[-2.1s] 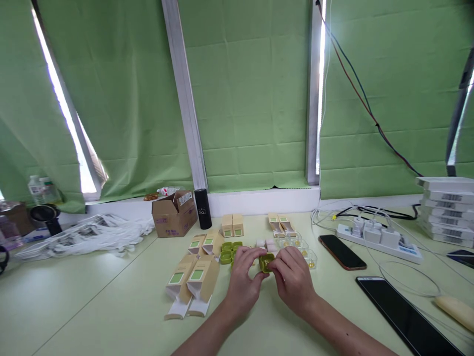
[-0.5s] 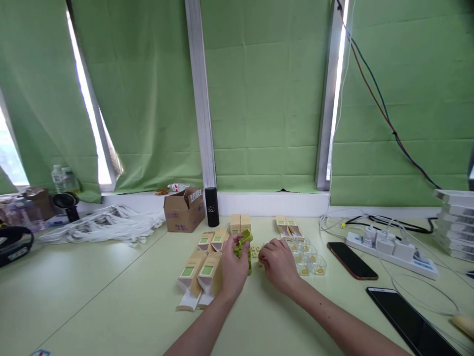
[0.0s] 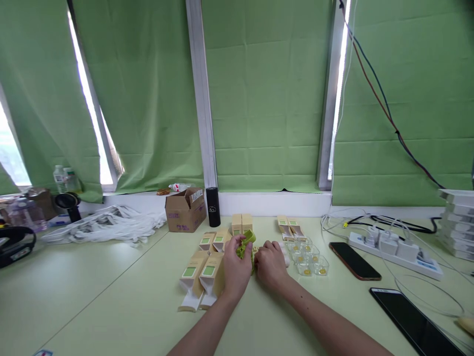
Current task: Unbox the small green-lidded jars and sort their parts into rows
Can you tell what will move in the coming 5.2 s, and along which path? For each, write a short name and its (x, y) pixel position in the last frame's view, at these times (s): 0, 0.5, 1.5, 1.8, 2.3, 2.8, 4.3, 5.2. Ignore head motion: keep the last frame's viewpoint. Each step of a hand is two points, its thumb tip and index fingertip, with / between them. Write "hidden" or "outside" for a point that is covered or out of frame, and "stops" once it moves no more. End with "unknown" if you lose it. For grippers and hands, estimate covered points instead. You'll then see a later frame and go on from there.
green square lid: (246, 242) (257, 243) (241, 261) (236, 266) stops
tan carton with green label: (247, 225) (247, 225) (247, 225) (247, 225) (247, 225) (247, 225) (249, 229) (277, 274)
left hand: (250, 242)/(246, 239) (252, 241)/(253, 249) (237, 248)/(240, 253) (230, 262)/(230, 275) (229, 269)/(229, 283) (227, 272)/(231, 279) (246, 231)/(248, 225) (270, 276)/(272, 264)
right hand: (261, 261)/(258, 265) (268, 304)/(265, 309) (268, 305)/(263, 309) (267, 306)/(263, 310) (268, 306)/(263, 309) (267, 306)/(263, 309) (267, 309)/(263, 308) (301, 250)/(294, 254)

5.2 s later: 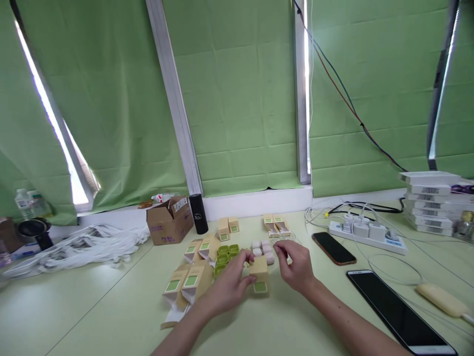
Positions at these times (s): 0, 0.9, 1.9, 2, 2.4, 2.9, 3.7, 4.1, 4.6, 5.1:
tan carton with green label: (259, 275) (262, 282) (251, 267) (251, 267) (250, 268) (251, 268) (255, 268) (256, 268) (255, 270) (255, 266)
left hand: (252, 278)/(254, 266) (247, 292)/(251, 263) (252, 278)/(257, 274) (253, 279)/(257, 276) (253, 281)/(261, 275) (253, 279)/(259, 271) (250, 280)/(254, 267) (251, 282)/(255, 264) (250, 283)/(253, 256) (249, 279)/(249, 253)
right hand: (279, 249)/(274, 253) (282, 270)/(279, 266) (271, 280)/(265, 260) (271, 282)/(265, 262) (270, 285)/(262, 262) (271, 283)/(262, 262) (271, 270)/(266, 254) (273, 271)/(264, 261) (277, 274)/(258, 271) (276, 270)/(265, 266)

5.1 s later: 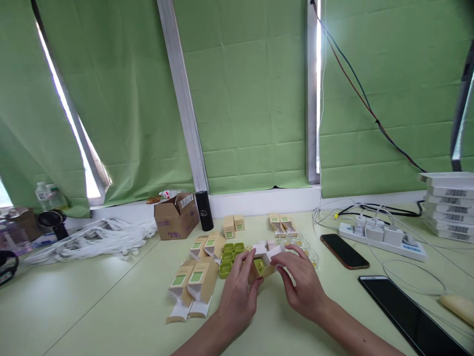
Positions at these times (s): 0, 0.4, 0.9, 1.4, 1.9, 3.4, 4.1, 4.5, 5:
tan carton with green label: (261, 264) (262, 263) (263, 268) (259, 265) (258, 262) (245, 254) (242, 252) (244, 251) (248, 255)
green square lid: (260, 266) (259, 266) (265, 269) (270, 263) (278, 267) (284, 294) (271, 278) (272, 280) (270, 283)
small clear jar: hidden hidden hidden hidden (270, 261) (270, 291) stops
left hand: (255, 277)/(255, 251) (252, 277)/(254, 249) (259, 278)/(264, 256) (256, 275)/(259, 251) (253, 272)/(257, 250) (243, 263)/(241, 240) (239, 251)/(234, 237) (235, 251)/(234, 242) (240, 254)/(241, 245)
right hand: (283, 269)/(272, 265) (278, 269)/(271, 269) (269, 271)/(269, 274) (278, 257)/(277, 262) (284, 254)/(283, 262) (278, 279)/(280, 287) (274, 269)/(273, 275) (274, 270)/(274, 277) (270, 274)/(267, 273)

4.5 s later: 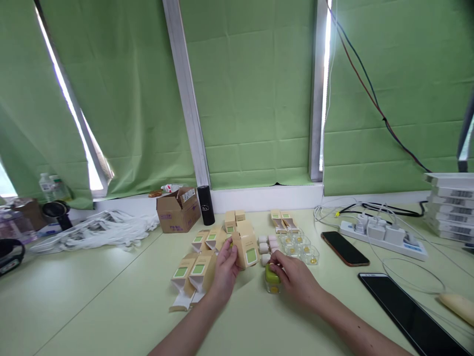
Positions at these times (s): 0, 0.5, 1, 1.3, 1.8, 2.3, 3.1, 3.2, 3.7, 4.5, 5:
tan carton with green label: (246, 245) (250, 249) (260, 251) (264, 231) (262, 234) (262, 238) (265, 238) (267, 238) (267, 239) (268, 244) (265, 245)
left hand: (237, 245)/(236, 236) (242, 248)/(243, 239) (250, 244)/(252, 232) (253, 233)/(254, 223) (261, 245)/(257, 227) (260, 250)/(258, 231) (261, 252)/(258, 234) (259, 251)/(259, 234) (261, 248)/(256, 235) (245, 240)/(253, 236) (257, 243)/(254, 244)
right hand: (275, 264)/(274, 271) (271, 268)/(268, 267) (268, 257)/(259, 251) (270, 233)/(263, 238) (268, 238)/(263, 241) (267, 244)/(262, 240) (273, 239)/(269, 241) (274, 238)/(270, 239) (272, 240)/(265, 243) (273, 238)/(268, 240) (269, 241)/(264, 243)

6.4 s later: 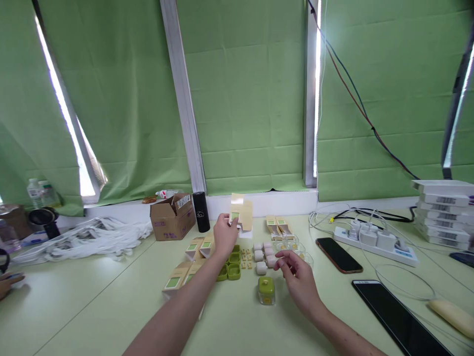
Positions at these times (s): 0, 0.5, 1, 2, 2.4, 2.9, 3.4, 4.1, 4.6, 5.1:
tan carton with green label: (241, 215) (249, 224) (252, 225) (261, 227) stops
green square lid: (266, 286) (266, 286) (266, 286) (266, 284) (276, 258) (267, 264) (264, 269) (261, 270) (244, 257) (245, 258)
small clear jar: (267, 298) (267, 298) (267, 298) (266, 297) (276, 268) (273, 270) (273, 269) (273, 271) (278, 265) (311, 259)
white inner cap: hidden hidden hidden hidden (277, 265) (274, 267) (270, 269) (270, 270) (251, 258) (252, 260)
left hand: (236, 218)/(233, 219) (249, 220)/(244, 219) unknown
right hand: (277, 257)/(275, 259) (277, 258)/(275, 260) (276, 260)/(272, 260) (270, 304)/(266, 281) (285, 262)/(271, 260) (272, 273)/(272, 257) (271, 281)/(269, 259) (272, 284)/(266, 262) (279, 274)/(276, 253) (318, 267)/(308, 254)

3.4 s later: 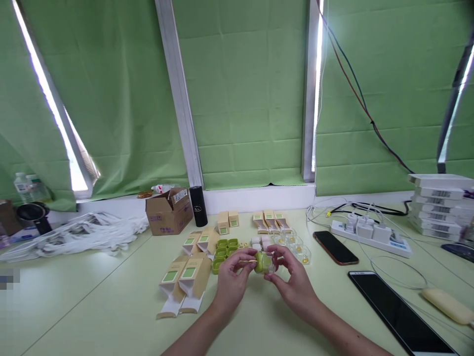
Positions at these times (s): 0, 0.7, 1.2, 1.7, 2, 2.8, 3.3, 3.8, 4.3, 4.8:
green square lid: (261, 262) (259, 263) (241, 250) (243, 251) (244, 252) (244, 256) (247, 262) (253, 256) (257, 254) (251, 259)
small clear jar: (271, 262) (271, 264) (276, 258) (308, 252) (309, 264) (310, 269) (311, 273) stops
white inner cap: (268, 262) (268, 263) (249, 251) (250, 253) (250, 254) (251, 256) (253, 263) (260, 258) (263, 256) (258, 259)
left hand: (255, 261)/(256, 265) (248, 261)/(252, 266) (238, 246)/(235, 251) unknown
right hand: (269, 273)/(267, 252) (269, 277)/(264, 255) (276, 267)/(274, 246) (315, 260)/(305, 247) (325, 273)/(309, 260) (268, 256)/(252, 249) (262, 267)/(250, 257) (257, 260)/(258, 250) (258, 255)/(262, 250) (261, 264)/(254, 254)

